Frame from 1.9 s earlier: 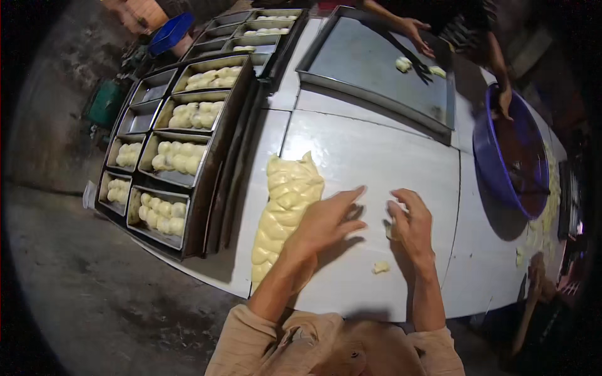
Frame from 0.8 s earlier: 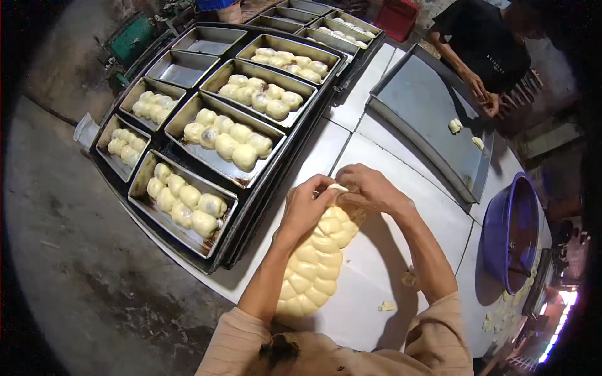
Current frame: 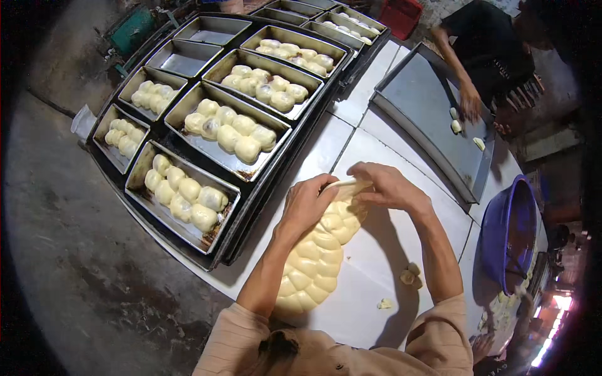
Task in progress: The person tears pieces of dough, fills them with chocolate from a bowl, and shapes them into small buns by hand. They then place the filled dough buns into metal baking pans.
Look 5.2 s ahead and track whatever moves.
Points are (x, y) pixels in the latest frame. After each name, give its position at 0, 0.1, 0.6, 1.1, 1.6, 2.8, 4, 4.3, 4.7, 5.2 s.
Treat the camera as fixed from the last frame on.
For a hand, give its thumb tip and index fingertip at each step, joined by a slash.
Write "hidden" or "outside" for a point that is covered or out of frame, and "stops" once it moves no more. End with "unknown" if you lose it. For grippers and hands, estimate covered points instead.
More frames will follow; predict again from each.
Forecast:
chocolate-filled dough piece: (350, 188) (351, 186) (360, 179) (355, 183) (399, 182) (480, 265) (507, 242) (471, 251) (450, 245) (449, 250)
left hand: (336, 187)/(334, 181) (337, 187)/(335, 180) (354, 190)/(346, 183) (346, 191)/(341, 185) (343, 207)/(336, 166) (466, 277)/(463, 228) (465, 252)/(462, 244) (471, 241)/(469, 245) (447, 245)/(444, 234) (459, 243)/(452, 235)
right hand: (357, 192)/(355, 174) (362, 189)/(359, 173) (353, 193)/(351, 175) (349, 189)/(349, 179) (410, 189)/(396, 168) (494, 260)/(490, 255) (518, 231)/(513, 233) (490, 239)/(485, 236) (442, 255)/(463, 237) (452, 250)/(448, 245)

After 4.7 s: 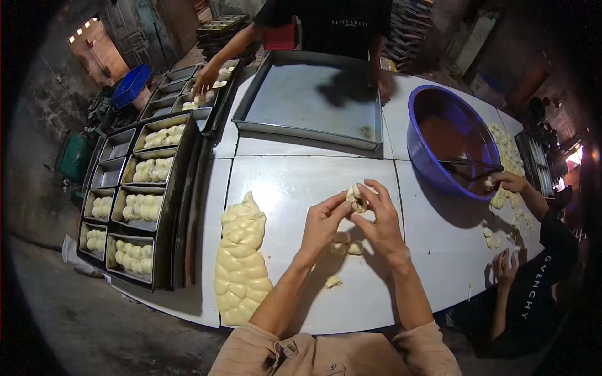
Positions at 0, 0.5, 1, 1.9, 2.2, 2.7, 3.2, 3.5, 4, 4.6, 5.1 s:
chocolate-filled dough piece: (356, 198) (359, 203) (365, 205) (356, 239) hidden hidden hidden hidden hidden hidden hidden
left hand: (350, 200)/(350, 192) (357, 191)/(357, 188) (361, 204)/(365, 193) (349, 240)/(342, 205) (341, 250)/(347, 229) (345, 258)/(345, 242) (345, 276)/(347, 230) (342, 267)/(343, 236) (287, 256)/(279, 233) (234, 225)/(217, 216) (236, 214)/(238, 214)
right hand: (353, 211)/(361, 184) (361, 201)/(357, 199) (366, 209)/(373, 199) (365, 238)/(364, 232) (351, 253)/(357, 226) (353, 263)/(353, 243) (346, 268)/(354, 239) (348, 263)/(351, 241) (314, 225)/(315, 214) (237, 216)/(229, 205) (244, 212)/(239, 201)

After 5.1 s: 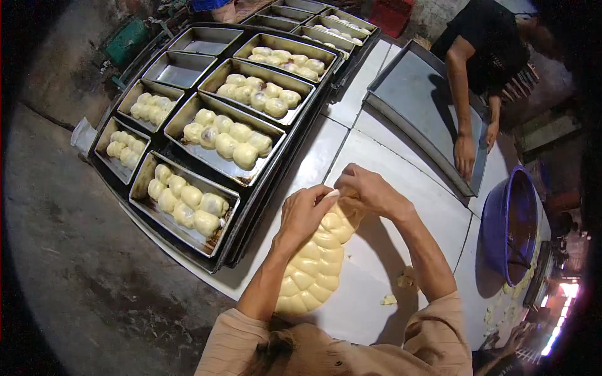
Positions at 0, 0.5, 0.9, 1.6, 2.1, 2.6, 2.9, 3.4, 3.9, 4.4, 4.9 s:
chocolate-filled dough piece: (334, 196) (353, 189) (355, 180) (345, 189) (369, 194) (401, 217) (418, 237) (482, 275) (483, 240) (508, 248) (457, 259)
left hand: (335, 196)/(330, 193) (326, 200)/(322, 193) (354, 196)/(345, 184) (349, 195)/(343, 173) (331, 193)/(331, 178) (393, 229)/(394, 198) (408, 237)/(410, 217) (476, 289)/(478, 246) (456, 272)/(452, 254) (470, 273)/(466, 260) (451, 251)/(447, 246)
right hand: (341, 196)/(338, 181) (365, 171)/(363, 177) (354, 172)/(351, 168) (345, 192)/(344, 182) (361, 196)/(357, 189) (409, 212)/(403, 198) (423, 234)/(424, 225) (497, 268)/(493, 263) (483, 242)/(481, 240) (518, 237)/(514, 237) (455, 269)/(466, 252)

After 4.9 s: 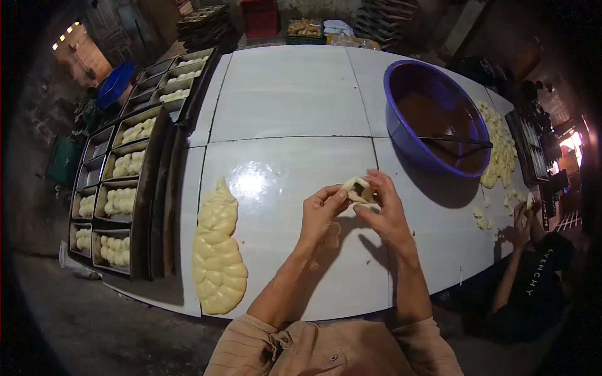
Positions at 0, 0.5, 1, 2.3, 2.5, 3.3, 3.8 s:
chocolate-filled dough piece: (359, 192) (336, 207) (346, 209) (344, 238) hidden hidden hidden
chocolate-filled dough piece: hidden hidden hidden hidden hidden (215, 201) (226, 192)
cluster of small dough buns: (329, 237) (329, 237) (329, 237) (336, 238) (334, 240) (321, 238) (313, 237)
left hand: (343, 188)/(346, 185) (333, 188)/(334, 185) (338, 205)/(345, 199) (333, 242)/(334, 223) (332, 251)/(332, 213) (215, 203)/(207, 197) (218, 201)/(217, 198)
right hand: (360, 202)/(362, 179) (339, 204)/(336, 195) (345, 208)/(351, 200) (350, 241)/(349, 233) (351, 236)/(354, 222) (217, 195)/(217, 190) (232, 188)/(236, 184)

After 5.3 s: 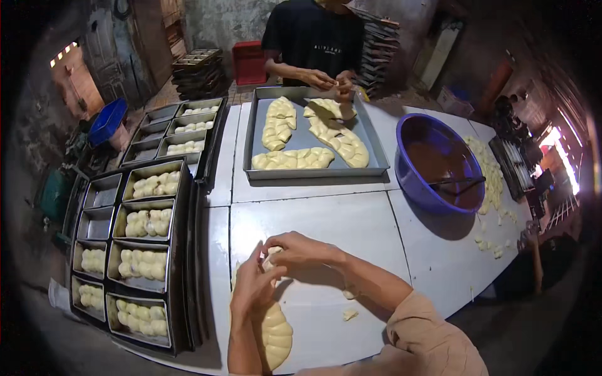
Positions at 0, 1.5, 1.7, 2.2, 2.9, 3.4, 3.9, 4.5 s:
chocolate-filled dough piece: (274, 256) (398, 244) (422, 222) (418, 199) (397, 227) (370, 247) (381, 258) (390, 268)
left hand: (280, 265)/(269, 248) (415, 247)/(384, 213) (423, 249)/(392, 211) (385, 256)/(375, 244) (384, 226)/(386, 224) (371, 242)/(366, 235) (377, 254)/(377, 248) (385, 256)/(375, 253)
right hand: (270, 255)/(268, 251) (403, 236)/(398, 231) (435, 206)/(428, 205) (416, 202)/(416, 203) (409, 217)/(402, 212) (373, 251)/(370, 246) (383, 261)/(386, 252) (394, 270)/(394, 260)

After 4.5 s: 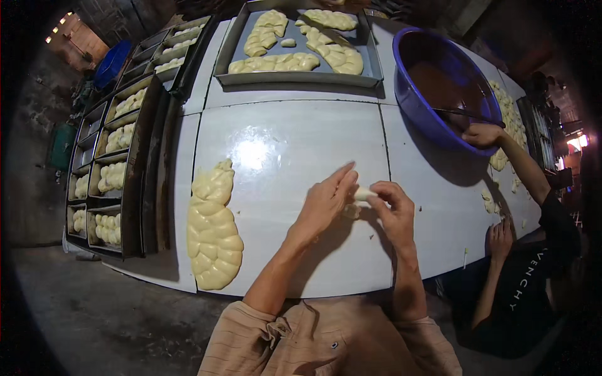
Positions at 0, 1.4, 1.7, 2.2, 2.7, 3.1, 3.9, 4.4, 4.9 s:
chocolate-filled dough piece: hidden (221, 172) (227, 172) (241, 172) (248, 166) (255, 165) (365, 169) (447, 134) (434, 121)
left hand: (357, 176)/(350, 173) (218, 181)/(210, 159) (220, 177)/(221, 175) (218, 187)/(196, 154) (246, 174)/(242, 166) (243, 174)/(244, 167) (356, 172)/(340, 139) (424, 194)/(404, 143) (395, 175)/(388, 162)
right hand: (368, 197)/(370, 185) (222, 168)/(227, 165) (226, 167)/(232, 162) (251, 171)/(252, 157) (242, 168)/(248, 163) (247, 172)/(251, 170) (363, 171)/(366, 161) (459, 127)/(453, 121) (431, 114)/(428, 118)

